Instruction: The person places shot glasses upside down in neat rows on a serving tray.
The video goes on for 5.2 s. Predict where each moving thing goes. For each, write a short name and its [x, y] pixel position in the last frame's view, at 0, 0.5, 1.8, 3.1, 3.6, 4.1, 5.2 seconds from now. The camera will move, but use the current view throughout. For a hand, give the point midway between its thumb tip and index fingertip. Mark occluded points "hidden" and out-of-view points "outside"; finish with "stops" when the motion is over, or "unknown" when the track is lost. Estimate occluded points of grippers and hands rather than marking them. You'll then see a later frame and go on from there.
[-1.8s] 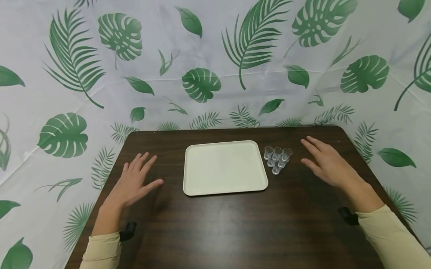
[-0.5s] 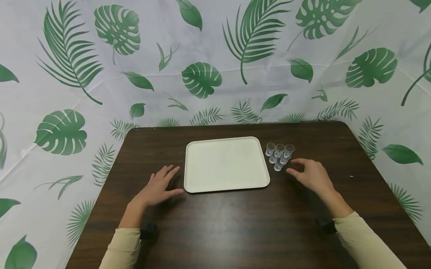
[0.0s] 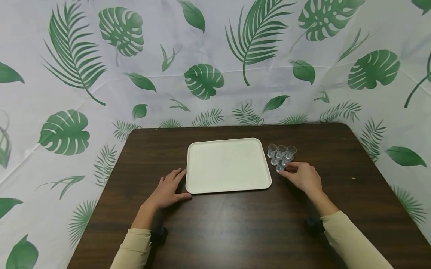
clear shot glass: [281, 166] [280, 164] [253, 159] [197, 160] [194, 162] stops
right hand: [285, 168] [282, 167] [255, 161] [196, 161] [193, 160] [197, 161] [275, 163]

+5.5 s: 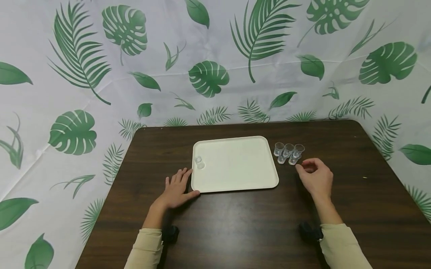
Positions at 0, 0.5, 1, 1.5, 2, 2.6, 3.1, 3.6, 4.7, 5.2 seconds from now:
clear shot glass: [294, 158] [294, 158] [295, 158] [295, 157] [296, 158] [297, 163] [293, 156] [265, 149] [217, 160] [211, 162]
right hand: [302, 164] [300, 160] [297, 160] [296, 159] [297, 161] [297, 164] [292, 158] [267, 151] [217, 156] [212, 160]

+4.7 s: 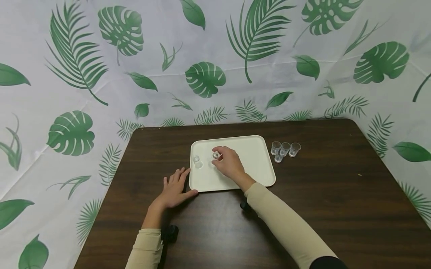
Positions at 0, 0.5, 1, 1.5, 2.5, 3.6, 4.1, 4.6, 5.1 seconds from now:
right hand: [214, 156] [209, 159] [208, 159] [208, 158] [217, 158] [300, 150] [301, 149] [296, 151] [295, 150]

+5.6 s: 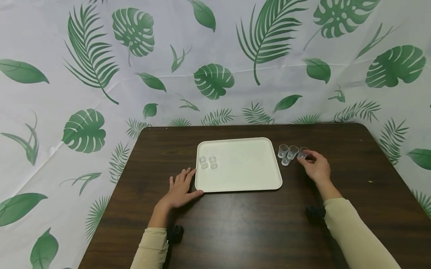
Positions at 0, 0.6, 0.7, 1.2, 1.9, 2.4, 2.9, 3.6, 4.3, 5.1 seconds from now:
clear shot glass: [303, 153] [309, 156] [310, 156] [311, 148] [271, 145] [242, 156] [229, 160] [224, 162] stops
right hand: [304, 155] [308, 156] [309, 157] [311, 150] [272, 146] [242, 156] [230, 158] [222, 159] stops

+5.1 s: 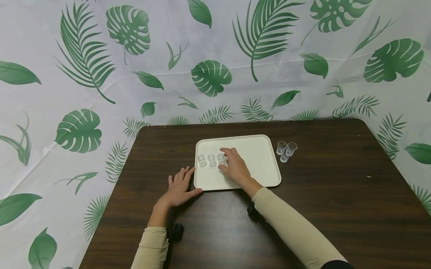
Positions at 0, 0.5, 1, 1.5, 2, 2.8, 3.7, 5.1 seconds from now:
clear shot glass: [286, 155] [286, 155] [286, 155] [286, 155] [286, 155] [286, 154] [286, 155] [288, 146]
right hand: [222, 157] [227, 156] [245, 155] [283, 156] [290, 157] [287, 157] [287, 157] [289, 149]

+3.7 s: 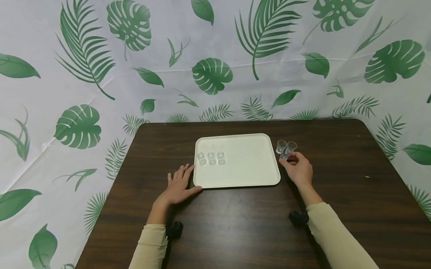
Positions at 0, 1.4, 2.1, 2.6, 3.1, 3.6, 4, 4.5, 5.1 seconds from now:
clear shot glass: [286, 154] [288, 145] [252, 151] [237, 156] [232, 157] stops
right hand: [287, 157] [289, 148] [254, 150] [239, 151] [234, 153] [233, 154] [233, 154] [233, 154] [240, 153]

